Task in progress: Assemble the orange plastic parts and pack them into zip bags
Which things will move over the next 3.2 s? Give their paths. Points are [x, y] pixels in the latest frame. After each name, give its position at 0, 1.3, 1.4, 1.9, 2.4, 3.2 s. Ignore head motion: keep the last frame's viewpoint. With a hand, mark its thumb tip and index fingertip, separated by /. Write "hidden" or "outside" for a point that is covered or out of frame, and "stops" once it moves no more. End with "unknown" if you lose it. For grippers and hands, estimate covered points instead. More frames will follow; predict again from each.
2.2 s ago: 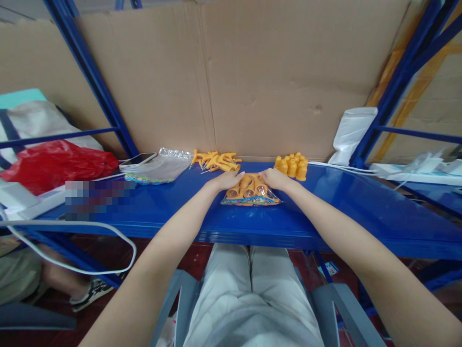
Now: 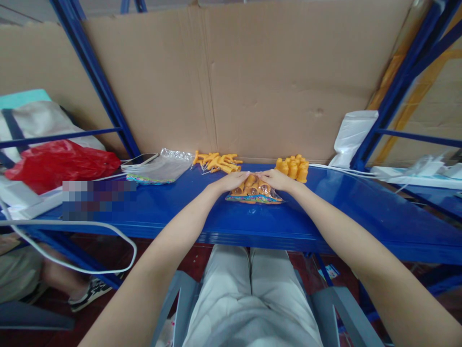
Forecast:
left hand: [252, 171]/[255, 179] [249, 171]/[242, 184] [246, 173]/[238, 185] [241, 177]/[236, 186] [241, 175]/[238, 183] [243, 170]/[244, 176]
right hand: [257, 175]/[250, 175] [258, 175]/[252, 178] [262, 174]/[257, 178] [264, 174]/[265, 178] [263, 173]/[261, 176] [255, 176]/[254, 179]

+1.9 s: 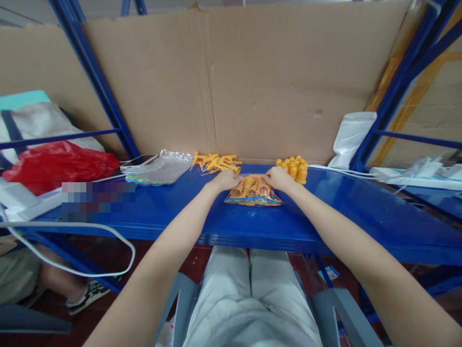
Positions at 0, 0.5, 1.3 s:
left hand: [241, 178]/[235, 187] [240, 176]/[237, 184] [243, 171]/[244, 177]
right hand: [263, 175]/[265, 179] [263, 174]/[261, 177] [255, 177]/[254, 180]

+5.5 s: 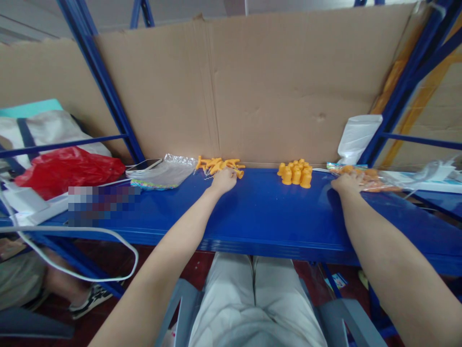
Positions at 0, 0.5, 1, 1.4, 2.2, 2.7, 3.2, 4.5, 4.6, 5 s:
assembled orange corkscrew: hidden hidden hidden [231, 175] [234, 177] [243, 179] [255, 183] [261, 181] stops
assembled orange corkscrew: hidden hidden hidden [239, 173] [240, 174] [249, 175] [263, 179] [270, 179] stops
left hand: [235, 174]/[237, 177] [228, 182]/[226, 176] [229, 180]/[225, 175] [230, 181]/[229, 171] [233, 183]/[235, 172] [243, 186]/[247, 175] [255, 190]/[259, 179] [256, 182]/[259, 183] [256, 183]/[260, 183] [242, 169]/[246, 166]
right hand: [336, 178]/[344, 174] [333, 175]/[337, 170] [330, 169]/[331, 167] [332, 162]/[329, 162] [244, 178]/[240, 169] [249, 182]/[248, 176] [262, 185]/[262, 181] [269, 180]/[271, 178] [268, 180]/[272, 177] [269, 176]/[273, 175]

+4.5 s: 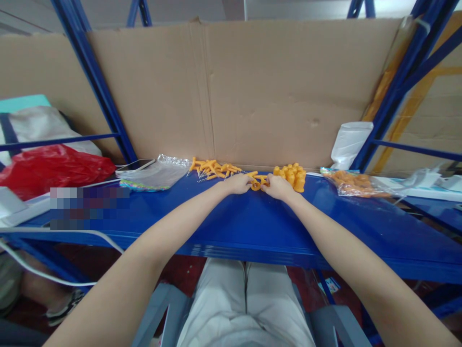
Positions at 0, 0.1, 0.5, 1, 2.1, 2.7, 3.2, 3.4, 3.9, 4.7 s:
orange T-handle with metal screw: hidden hidden hidden [235, 169] [249, 172] [248, 167] [241, 169] [239, 169] [239, 171] [241, 174]
left hand: [251, 185]/[254, 186] [250, 186]/[254, 186] [236, 171]/[241, 169] [235, 168]/[237, 169] [249, 174]/[254, 173] [248, 169]/[247, 166] [240, 171]/[238, 167] [236, 171]/[235, 168] [237, 174]/[236, 170] [239, 175]/[239, 171]
right hand: [263, 184]/[266, 181] [263, 184]/[266, 181] [264, 180]/[267, 179] [263, 180]/[263, 181] [256, 172]/[254, 174] [265, 168]/[260, 170] [277, 164]/[273, 166] [289, 162]/[287, 163] [280, 180]/[280, 175] [273, 188]/[276, 187]

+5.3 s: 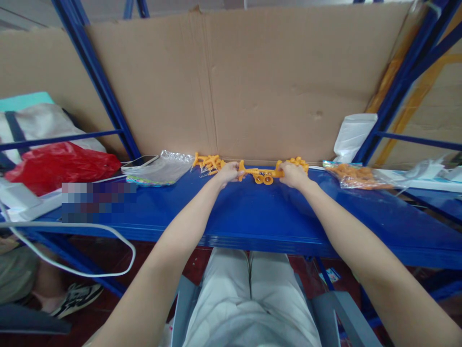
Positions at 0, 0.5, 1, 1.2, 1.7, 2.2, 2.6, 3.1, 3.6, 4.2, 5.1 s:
orange bell-shaped sleeve: [277, 173] [269, 172] stops
right hand: [283, 177]/[278, 171] [268, 176]/[262, 170] [270, 175]/[266, 167] [270, 171]/[268, 169] [271, 163]/[270, 174] [266, 170]/[273, 176] [268, 163]/[273, 177] [269, 177]/[268, 171] [268, 174]/[268, 171] [267, 164]/[272, 177] [268, 159]/[270, 174]

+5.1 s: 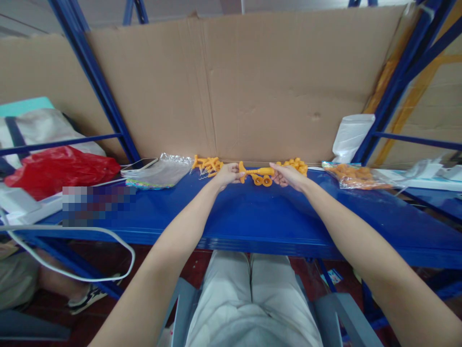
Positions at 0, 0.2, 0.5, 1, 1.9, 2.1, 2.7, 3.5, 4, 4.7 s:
orange bell-shaped sleeve: [266, 172] [266, 172] [266, 173] [263, 170] [247, 179] stops
left hand: [247, 175]/[244, 170] [247, 175]/[244, 169] [247, 175]/[244, 170] [243, 173]/[242, 169] [242, 172]/[237, 162] [250, 181]/[250, 175] [241, 180]/[248, 173] [232, 171]/[234, 168] [236, 171]/[238, 166] [231, 150]/[233, 150]
right hand: [267, 160]/[269, 176] [268, 158]/[267, 175] [268, 158]/[267, 176] [272, 159]/[271, 178] [271, 180]/[266, 180] [273, 180]/[266, 180] [271, 179]/[265, 180] [270, 179]/[266, 181] [269, 179]/[265, 180] [270, 174]/[265, 173]

